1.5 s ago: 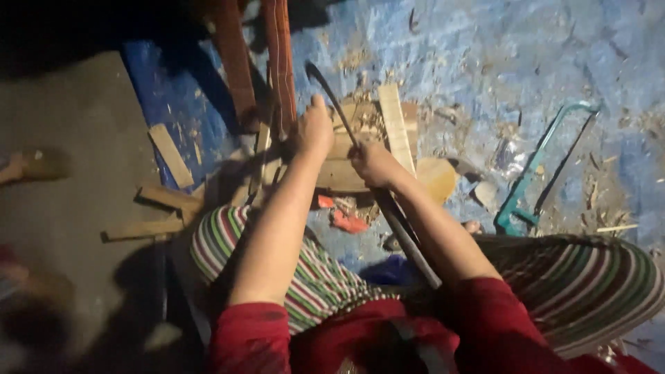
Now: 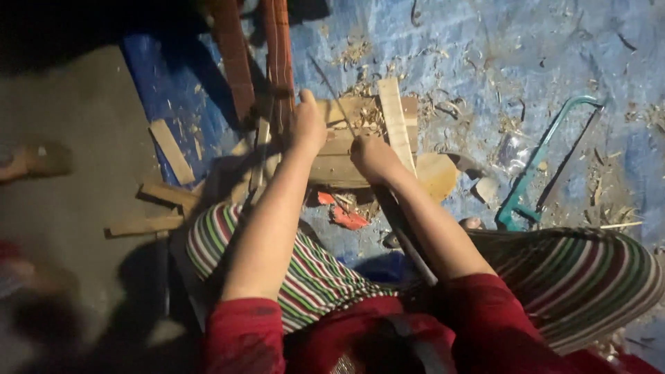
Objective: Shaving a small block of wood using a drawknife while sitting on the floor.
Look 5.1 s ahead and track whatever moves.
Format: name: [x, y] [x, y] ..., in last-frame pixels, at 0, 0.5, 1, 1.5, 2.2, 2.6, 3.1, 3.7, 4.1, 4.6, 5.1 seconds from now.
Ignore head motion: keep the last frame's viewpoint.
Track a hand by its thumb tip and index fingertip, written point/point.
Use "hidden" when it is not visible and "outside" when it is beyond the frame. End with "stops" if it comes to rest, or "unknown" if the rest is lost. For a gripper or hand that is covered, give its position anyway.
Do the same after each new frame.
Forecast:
long-handled hooked knife: [351, 131] [349, 135] [346, 138] [340, 136] [366, 134] [365, 133] [368, 137] [380, 141] [360, 135] [346, 143] [346, 134]
left hand: [322, 128]/[304, 101] [320, 123]/[302, 97] [311, 103]/[315, 115] [309, 101]/[319, 114] [321, 120]/[309, 100] [318, 117]/[306, 99] [321, 121]/[311, 100] [320, 118]/[304, 91] [313, 115]/[308, 98] [304, 109]/[300, 95] [306, 111]/[291, 94]
right hand: [353, 156]/[355, 157] [351, 155]/[353, 156] [350, 154]/[353, 150] [348, 158]/[351, 150] [367, 151]/[374, 151] [362, 154]/[366, 153] [366, 153]/[370, 153] [381, 155]/[383, 157] [361, 156]/[360, 156] [349, 165]/[346, 166] [348, 160]/[352, 158]

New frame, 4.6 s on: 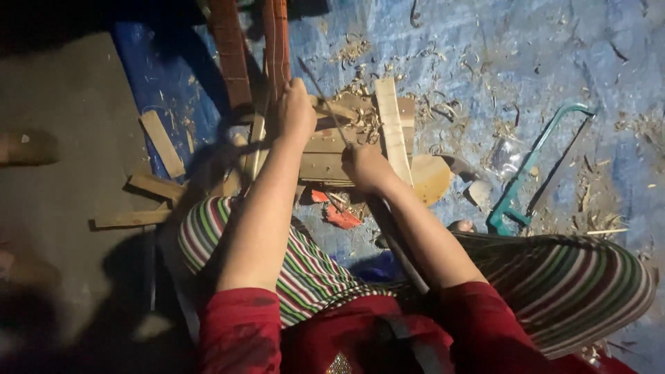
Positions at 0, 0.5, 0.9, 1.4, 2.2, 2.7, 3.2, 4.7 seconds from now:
left hand: [303, 102]/[299, 87] [304, 104]/[290, 86] [308, 107]/[297, 88] [297, 92]/[302, 90] [309, 108]/[300, 93] [305, 98]/[304, 92] [310, 92]/[292, 67] [314, 115]/[313, 60]
right hand: [347, 162]/[343, 162] [347, 156]/[350, 154] [351, 156]/[351, 152] [344, 157]/[348, 147] [346, 156]/[353, 155] [355, 155]/[356, 152] [349, 160]/[349, 152] [354, 155]/[352, 159]

